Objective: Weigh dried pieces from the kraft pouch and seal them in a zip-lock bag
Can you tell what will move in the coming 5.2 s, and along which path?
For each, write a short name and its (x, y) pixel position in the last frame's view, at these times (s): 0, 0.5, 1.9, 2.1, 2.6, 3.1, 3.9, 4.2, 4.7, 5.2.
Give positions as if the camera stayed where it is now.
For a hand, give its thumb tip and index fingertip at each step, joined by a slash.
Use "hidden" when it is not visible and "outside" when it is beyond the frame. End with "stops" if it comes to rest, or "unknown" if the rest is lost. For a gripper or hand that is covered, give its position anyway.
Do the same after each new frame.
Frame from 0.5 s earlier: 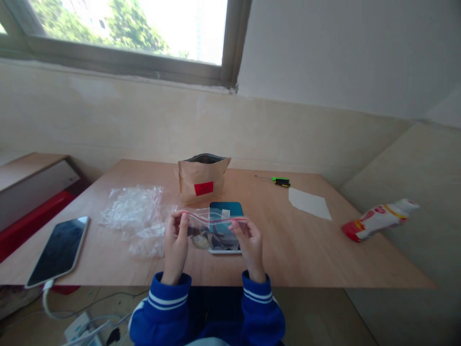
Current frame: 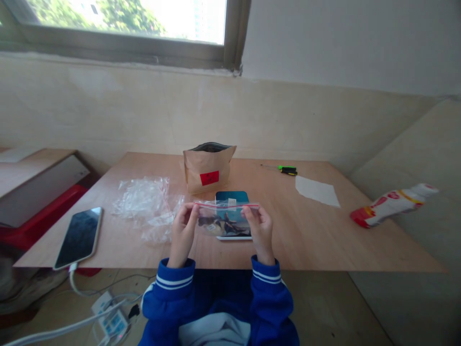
filled clear zip-lock bag: (222, 219) (218, 221) (215, 227) (216, 228) (218, 230) (214, 229) (216, 228) (215, 226) (215, 228) (215, 220)
left hand: (199, 206)/(201, 211) (197, 210)/(198, 214) (210, 217)/(212, 218) (212, 219)/(215, 220) (208, 218)/(210, 219) (202, 218)/(202, 218) (198, 216)/(202, 217) (192, 213)/(195, 213) (192, 212)/(195, 215) (186, 207)/(186, 217)
right hand: (245, 208)/(243, 209) (239, 211)/(238, 211) (217, 216)/(216, 218) (220, 216)/(218, 220) (221, 215)/(216, 223) (221, 216)/(216, 224) (229, 216)/(224, 223) (232, 215)/(228, 221) (236, 218)/(234, 225) (234, 222)/(231, 212)

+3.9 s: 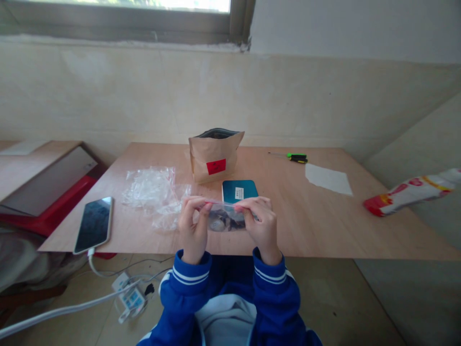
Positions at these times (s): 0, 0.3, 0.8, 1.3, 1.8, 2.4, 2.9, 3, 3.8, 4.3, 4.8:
filled clear zip-lock bag: (225, 216) (224, 214) (224, 216) (224, 208) (238, 201) (278, 188) hidden hidden hidden hidden (271, 187)
kraft pouch with red label: (215, 156) (215, 156) (215, 156) (215, 156) (215, 156) (215, 156) (210, 161) (209, 164) (212, 164) (213, 164) (210, 157)
handful of dried pieces: hidden hidden hidden hidden hidden hidden hidden hidden hidden (217, 144) (234, 151)
left hand: (207, 204)/(211, 205) (201, 201)/(203, 202) (201, 201)/(203, 203) (194, 196)/(195, 206) (201, 193)/(212, 198) (182, 198)/(190, 200) (186, 202)/(195, 205) (187, 202)/(195, 205) (197, 204)/(205, 209) (196, 204)/(203, 208) (194, 202)/(201, 207)
right hand: (239, 204)/(233, 211) (241, 203)/(237, 209) (245, 206)/(243, 213) (243, 210)/(240, 200) (260, 198)/(259, 194) (292, 170)/(296, 168) (221, 147)/(215, 153) (223, 150)/(216, 158) unknown

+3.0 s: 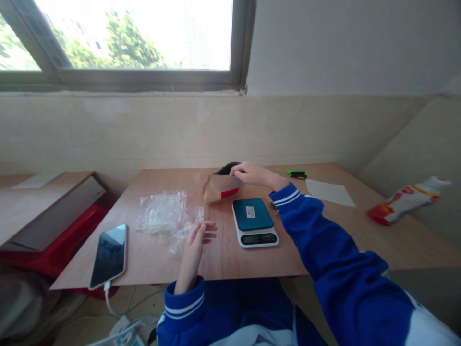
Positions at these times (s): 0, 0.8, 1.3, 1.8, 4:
handful of dried pieces: hidden hidden (227, 168) (248, 174) (245, 206)
left hand: (207, 223)/(214, 226) (216, 225)/(223, 229) (215, 225)/(221, 229) (213, 223)/(218, 228) (211, 224)/(216, 228)

